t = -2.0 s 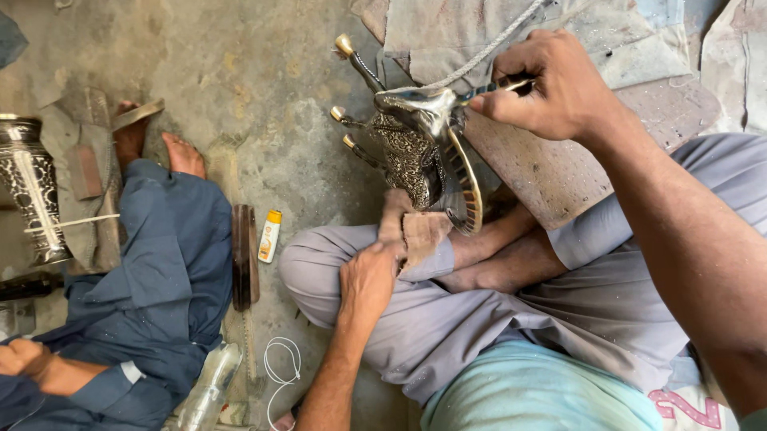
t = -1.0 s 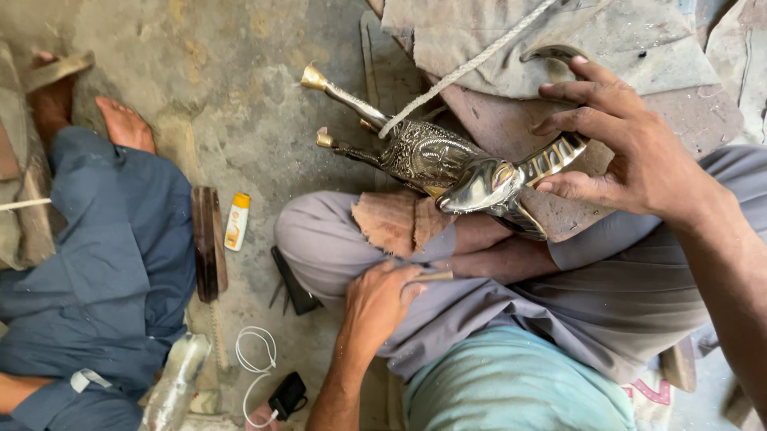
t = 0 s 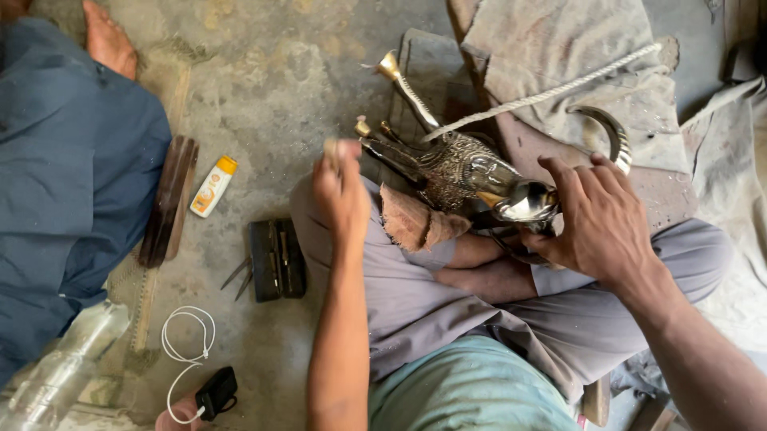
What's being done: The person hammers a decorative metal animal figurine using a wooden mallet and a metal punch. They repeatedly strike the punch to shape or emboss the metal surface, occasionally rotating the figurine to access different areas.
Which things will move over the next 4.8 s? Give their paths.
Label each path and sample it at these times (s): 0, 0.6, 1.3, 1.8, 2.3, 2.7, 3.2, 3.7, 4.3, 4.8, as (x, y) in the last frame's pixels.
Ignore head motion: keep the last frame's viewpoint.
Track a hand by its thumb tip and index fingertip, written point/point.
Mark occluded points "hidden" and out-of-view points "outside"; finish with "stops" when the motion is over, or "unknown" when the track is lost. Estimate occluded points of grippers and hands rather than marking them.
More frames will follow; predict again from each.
engraved metal horned animal figurine: (473, 177) (493, 103) (554, 153) (547, 143) (565, 186) (608, 213) (604, 192) (632, 203) (701, 265) (698, 243)
small brown rag: (418, 223) (418, 223) hidden hidden hidden hidden (437, 178) (394, 190) (557, 298) (528, 257)
metal punch: (332, 158) (381, 15) (399, 212) (383, 210) (392, 234) (386, 182) (385, 187) (383, 194) (586, 233) (475, 223)
left hand: (348, 150)/(352, 148) (401, 22)/(404, 51) (409, 198)/(402, 181) (402, 211)/(406, 208) (411, 237)/(421, 238) (392, 191)/(390, 185) (403, 155)/(403, 146) (382, 213)/(387, 186) (544, 243)/(567, 230) (481, 238)/(472, 214)
right hand: (525, 233)/(548, 159) (585, 191)/(639, 127) (632, 238)/(690, 189) (683, 190)/(719, 138) (723, 241)/outside (684, 312)/outside (697, 299)/outside (719, 306)/outside (745, 358)/outside (718, 339)/outside

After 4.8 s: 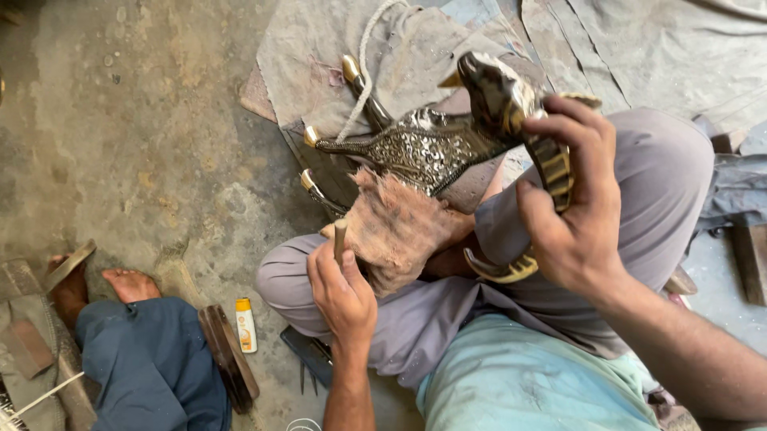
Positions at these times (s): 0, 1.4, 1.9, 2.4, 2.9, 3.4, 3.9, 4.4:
engraved metal horned animal figurine: (437, 146) (368, 206) (366, 220) stops
small brown rag: (395, 231) (343, 266) stops
metal punch: (339, 242) (355, 311) (349, 283) (396, 243) (502, 237) (524, 243) (515, 205) (498, 204)
wooden block mallet: (679, 281) (679, 281) (679, 281) (729, 260) outside (749, 244) outside outside
left hand: (348, 249)/(336, 236) (362, 316)/(366, 300) (353, 291)/(350, 278) (440, 266)/(419, 240) (506, 270)/(499, 225) (512, 266)/(515, 233) (509, 232)/(515, 196) (496, 228)/(493, 205)
right hand: (533, 188)/(534, 129) (471, 270)/(496, 218) (672, 198)/(697, 183) (608, 263)/(614, 234) (759, 267)/outside outside outside outside

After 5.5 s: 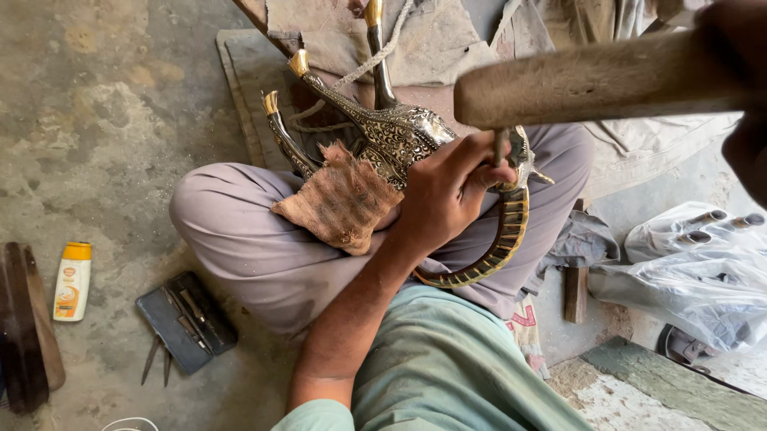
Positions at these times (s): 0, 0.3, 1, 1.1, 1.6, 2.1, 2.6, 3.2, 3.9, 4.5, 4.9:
metal punch: (500, 147) (478, 162) (489, 123) (504, 121) (515, 150) (523, 161) (529, 169) (543, 186) (571, 194) (549, 212) (551, 219)
wooden block mallet: (605, 81) (588, 96) (679, 22) (645, 10) (678, 89) (715, 107) (693, 144) (714, 139) (707, 203) (670, 258) (701, 265)
left hand: (513, 169)/(502, 143) (502, 171)/(486, 161) (520, 157)/(497, 125) (526, 158)/(505, 128) (533, 183)/(517, 148) (537, 195)/(525, 161) (535, 203)/(531, 172) (544, 215)/(550, 178) (543, 210)/(583, 186) (536, 216)/(571, 202) (529, 217)/(568, 208)
right hand: (689, 103)/(690, 94) (683, 110)/(680, 96) (697, 85)/(685, 55) (704, 78)/(690, 44) (744, 89)/(733, 36) outside (747, 170)/(760, 128) (715, 207)/(744, 170) (698, 228)/(725, 211) (709, 235)/(743, 236) (714, 243)/(756, 248)

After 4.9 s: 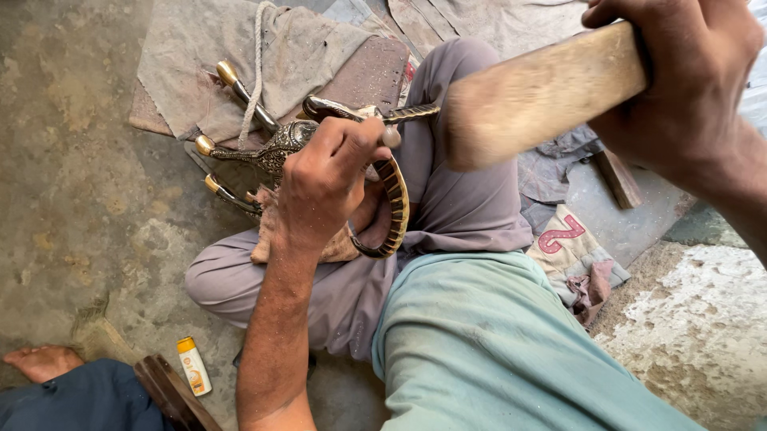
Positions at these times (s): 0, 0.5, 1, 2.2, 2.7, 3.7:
metal punch: (388, 139) (382, 144) (355, 182) (285, 89) (289, 83) (300, 77)
wooden block mallet: (549, 93) (540, 57) (473, 133) outside outside outside
left hand: (380, 147)/(382, 124) (361, 140)/(377, 122) (371, 151)/(355, 145) (324, 106)/(284, 83) (326, 98)/(295, 87) (334, 92)/(301, 76)
right hand: (562, 57)/(585, 41) (571, 52)/(571, 35) (522, 65)/(533, 45) outside outside outside

